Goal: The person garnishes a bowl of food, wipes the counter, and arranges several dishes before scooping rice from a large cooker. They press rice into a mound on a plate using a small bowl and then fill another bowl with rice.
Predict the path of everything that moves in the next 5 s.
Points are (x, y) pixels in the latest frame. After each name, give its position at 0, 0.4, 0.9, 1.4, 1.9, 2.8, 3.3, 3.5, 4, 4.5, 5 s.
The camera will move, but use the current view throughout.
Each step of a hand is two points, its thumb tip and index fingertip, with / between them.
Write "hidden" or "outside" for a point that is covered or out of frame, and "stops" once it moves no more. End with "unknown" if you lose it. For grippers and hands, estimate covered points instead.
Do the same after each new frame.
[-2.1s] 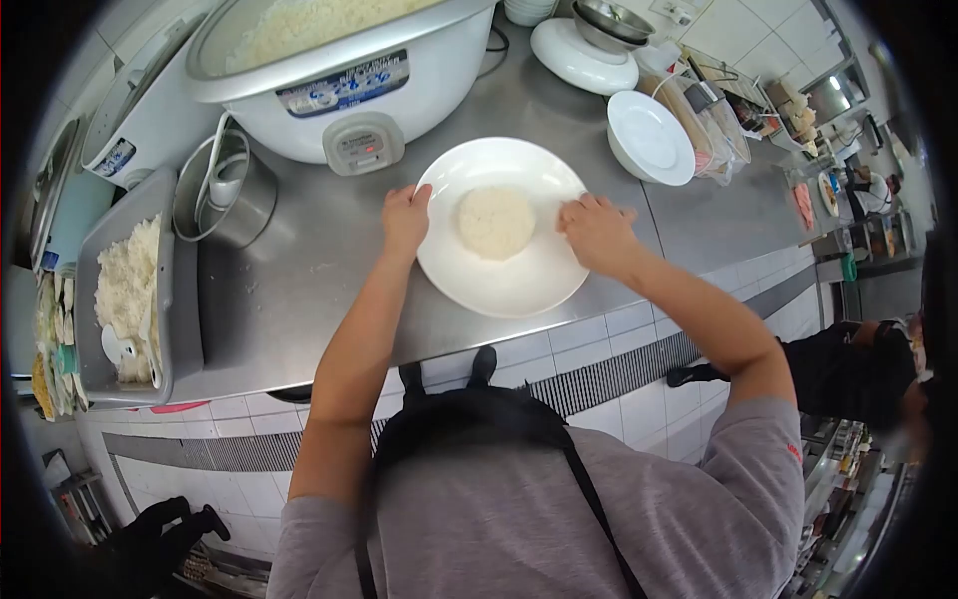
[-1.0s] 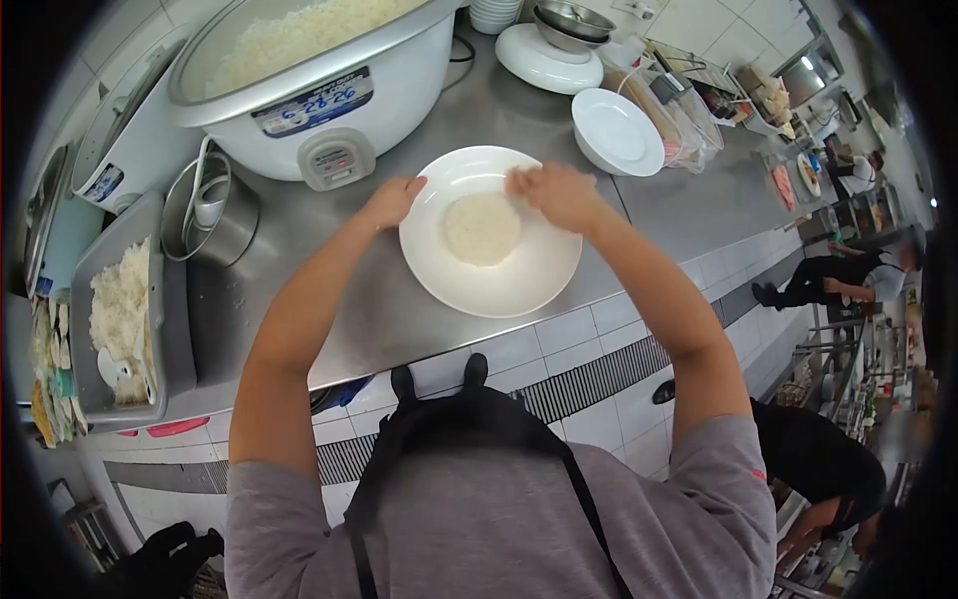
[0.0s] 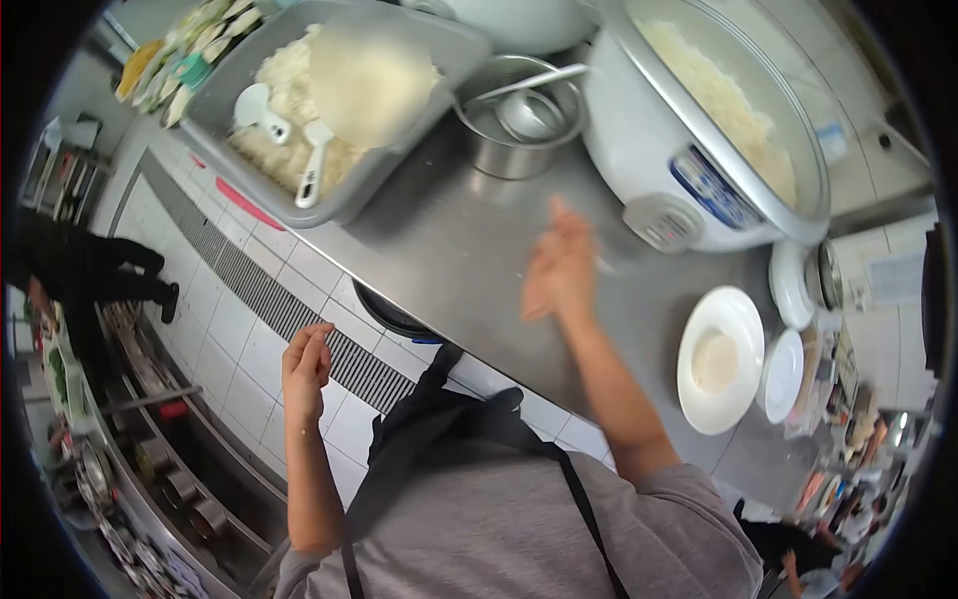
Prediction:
pale peach wiping cloth: (545, 273) (436, 197) (242, 322) (440, 206) (573, 286) (648, 449) (646, 447) (641, 451) (626, 403) (665, 482) (683, 541)
large steel rice cooker lid: hidden hidden hidden hidden outside outside (759, 106) (763, 108) (744, 99) (760, 97) (760, 97)
left hand: (325, 332)/(337, 330) (306, 294)/(310, 288) (224, 264)/(211, 264) (129, 258)/(119, 252) outside outside (798, 63)/(759, 37) (802, 79)/(769, 57) (770, 58)/(745, 39) (810, 61)/(808, 35) (678, 550)/(711, 542)
right hand: (551, 239)/(564, 212) (431, 166)/(425, 148) (255, 338)/(236, 321) (432, 215)/(429, 198) (559, 313)/(567, 302) (656, 449)/(668, 449) (660, 450)/(670, 451) (653, 451)/(666, 450) (616, 411)/(618, 405) (632, 493)/(641, 489) (695, 555)/(708, 536)

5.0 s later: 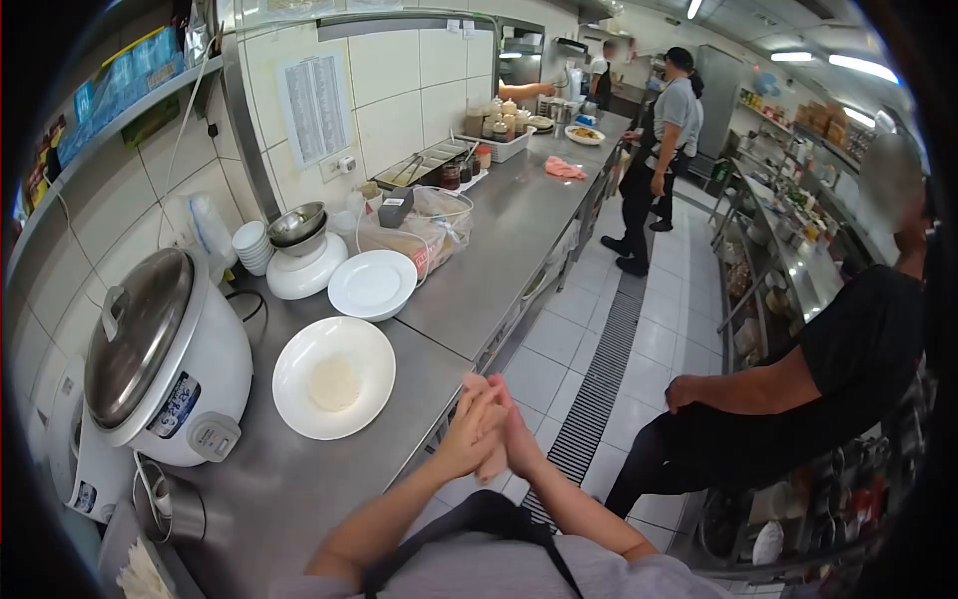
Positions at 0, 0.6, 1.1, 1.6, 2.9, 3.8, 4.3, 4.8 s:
pale peach wiping cloth: (485, 428) (474, 337) (521, 239) (516, 172) (509, 222) stops
bright pink cloth: (564, 168) (564, 168) (564, 168) (564, 168) (550, 176) (571, 153) stops
white paper order ticket: hidden hidden hidden hidden (452, 26) (452, 26) (457, 26) (488, 29)
white paper order ticket: hidden hidden hidden hidden (513, 30) (491, 29) stops
left hand: (498, 431)/(491, 387) (476, 313)/(454, 290) (518, 228)/(512, 215) (514, 172)/(508, 163) (518, 91)/(510, 75) (497, 37)/(492, 26) (465, 30)/(462, 20) (488, 35)/(483, 26)
right hand: (506, 407)/(497, 382) (605, 407)/(605, 401) (599, 264)/(595, 263) (599, 190)/(596, 186) (554, 179)/(545, 172) (572, 152)/(565, 143) stops

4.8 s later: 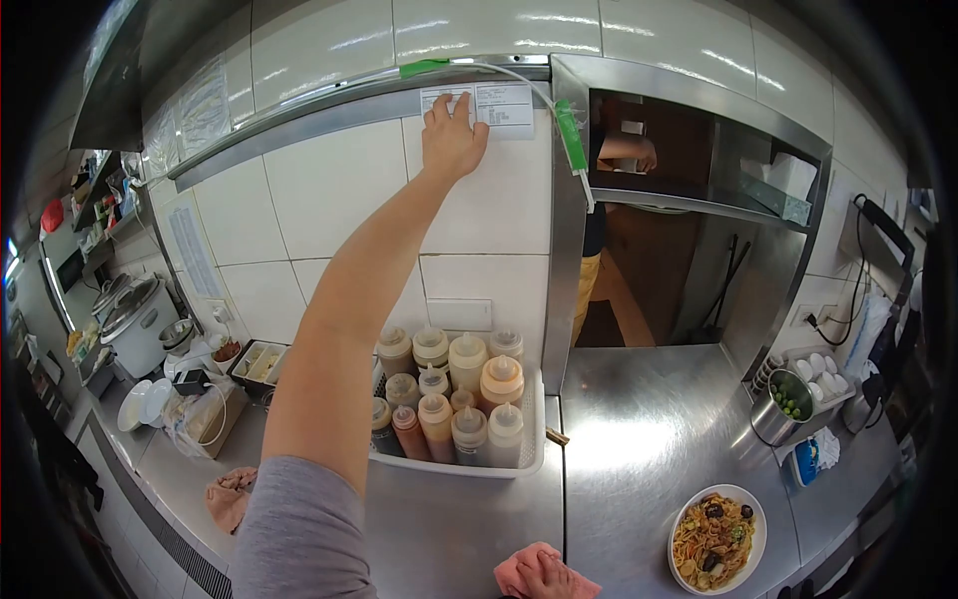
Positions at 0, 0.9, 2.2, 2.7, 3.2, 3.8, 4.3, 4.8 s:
bright pink cloth: (542, 575) (433, 588) hidden hidden hidden hidden hidden hidden
large steel rice cooker lid: (129, 307) (129, 307) (129, 307) (129, 307) (129, 307) (129, 307) (128, 309) (108, 292)
white paper order ticket: (446, 108) (404, 111) hidden hidden hidden hidden hidden hidden
small white bowl: hidden hidden (127, 335) (191, 313) (129, 310) (89, 405) (87, 390) (95, 383)
left hand: (478, 125)/(461, 94) outside/(367, 594) (142, 557)/(140, 552) (107, 500)/(105, 500) (92, 433)/(96, 430) (83, 409)/(94, 399) (87, 392)/(96, 391) (102, 384)/(106, 386)
right hand: (515, 590)/(527, 561) outside/(404, 581) (136, 340)/(139, 338) (201, 316)/(203, 313) (142, 310)/(145, 306) (89, 326)/(92, 318) (119, 292)/(124, 280) (101, 283)/(105, 277)

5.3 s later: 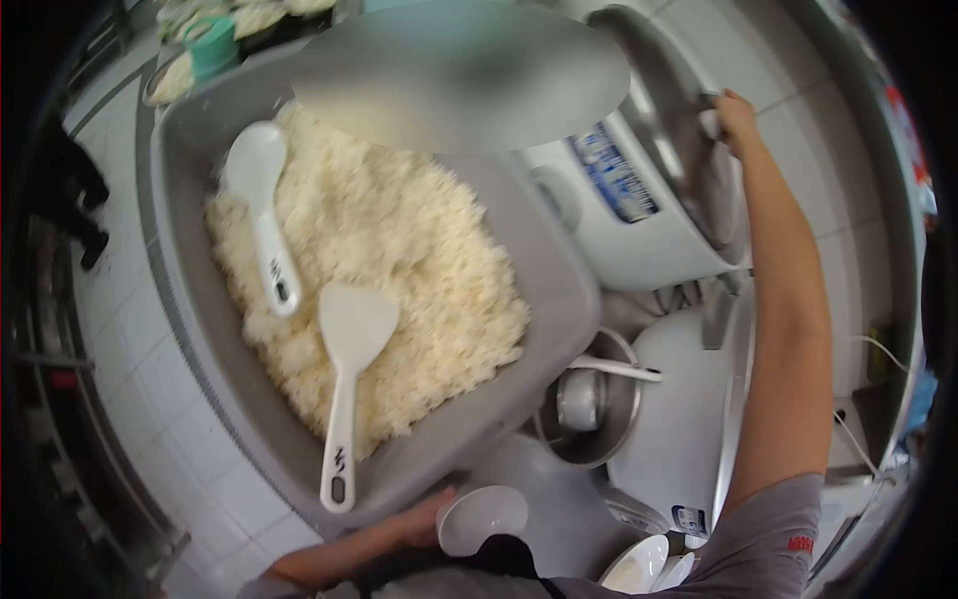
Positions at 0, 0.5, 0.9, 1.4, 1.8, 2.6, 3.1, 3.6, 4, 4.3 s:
large steel rice cooker lid: (681, 127) (678, 155) (669, 152) (658, 149) stops
small white bowl: (484, 520) (482, 519) (484, 524) (552, 580) (678, 544) (767, 497) (789, 509) (816, 478) (814, 485) (812, 486)
white plastic rice paddle: (614, 368) (614, 368) (575, 356) (648, 398) (805, 417) (734, 498) (737, 502) (791, 477) (808, 486) (794, 492)
left hand: (451, 480)/(480, 502) (448, 481)/(491, 495) (444, 475)/(494, 485) (496, 550)/(555, 538) outside/(667, 485) (720, 557)/(793, 479) (754, 536)/(789, 454) (811, 427)/(808, 413) (805, 430)/(805, 438) (811, 429)/(803, 432)
right hand: (713, 98)/(717, 89) (690, 113)/(696, 108) (606, 375)/(605, 367) (681, 421)/(677, 393) (813, 448)/(818, 420) (740, 514)/(741, 491) (737, 520)/(737, 495) (787, 494)/(784, 483) (816, 488)/(814, 480) (801, 492)/(800, 478)

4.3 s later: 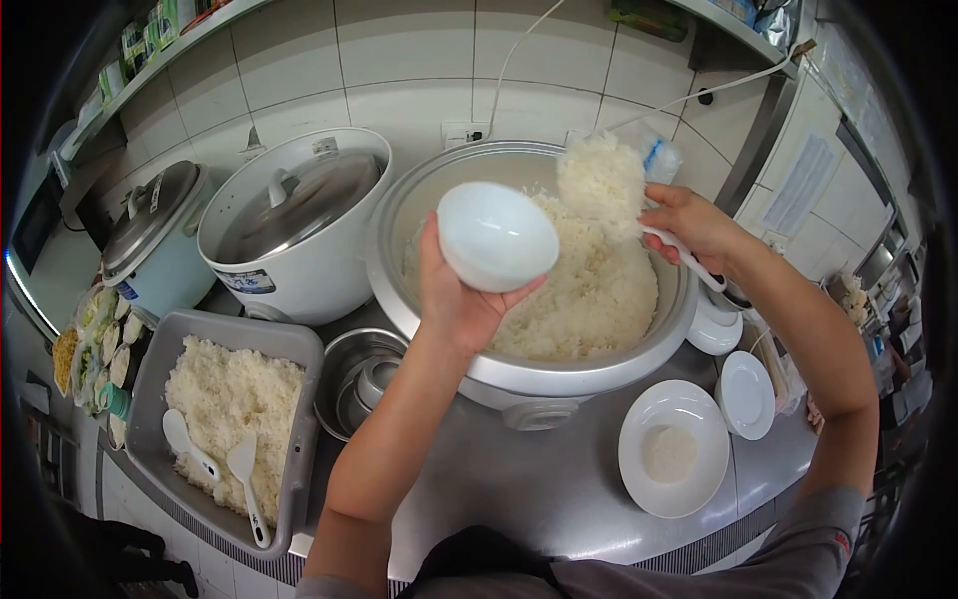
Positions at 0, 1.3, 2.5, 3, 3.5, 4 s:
small white bowl: (497, 237) hidden (465, 245) (478, 248) (478, 239) (494, 240)
white plastic rice paddle: (644, 223) (551, 309) (486, 238) (488, 229) (623, 273) (646, 281)
right hand: (639, 216)/(624, 208) (573, 323)/(557, 295) (549, 297)/(510, 244) (571, 262)/(520, 226) (682, 296)/(639, 267) (689, 290)/(650, 264)

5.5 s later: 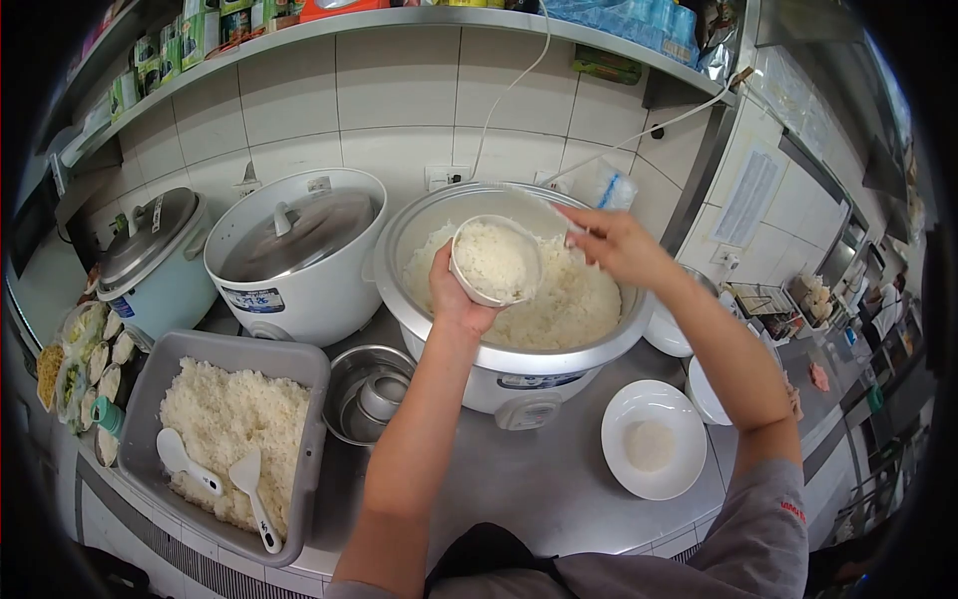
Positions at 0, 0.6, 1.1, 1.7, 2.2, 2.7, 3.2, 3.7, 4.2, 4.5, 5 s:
large steel rice cooker lid: (295, 234) (295, 234) (295, 234) (295, 234) (295, 234) (295, 234) (295, 234) (295, 234) (290, 243) (289, 216) (463, 239)
small white bowl: (495, 261) (490, 264) (449, 252) (498, 270) (484, 257) (355, 529) (348, 579) (380, 528) (380, 509) (387, 508) (379, 504)
white plastic rice paddle: (549, 211) (502, 243) (475, 243) (499, 239) (506, 231) (357, 370) (371, 364) stops
left hand: (450, 244)/(487, 227) (448, 246)/(489, 227) (409, 257)/(438, 228) (454, 242)/(495, 227) (441, 243)/(483, 223) (311, 527)/(336, 501) (308, 577)/(326, 554) (339, 520)/(366, 503) (351, 495)/(378, 487) (353, 497)/(381, 488) (339, 490)/(372, 479)
right hand: (572, 250)/(548, 216) (568, 255)/(520, 243) (501, 292)/(496, 235) (575, 243)/(524, 228) (574, 247)/(538, 221) (376, 366)/(381, 361) (365, 425)/(370, 420) (372, 425)/(372, 417) (270, 216)/(272, 199) (272, 175)/(279, 170) (448, 163)/(448, 141)

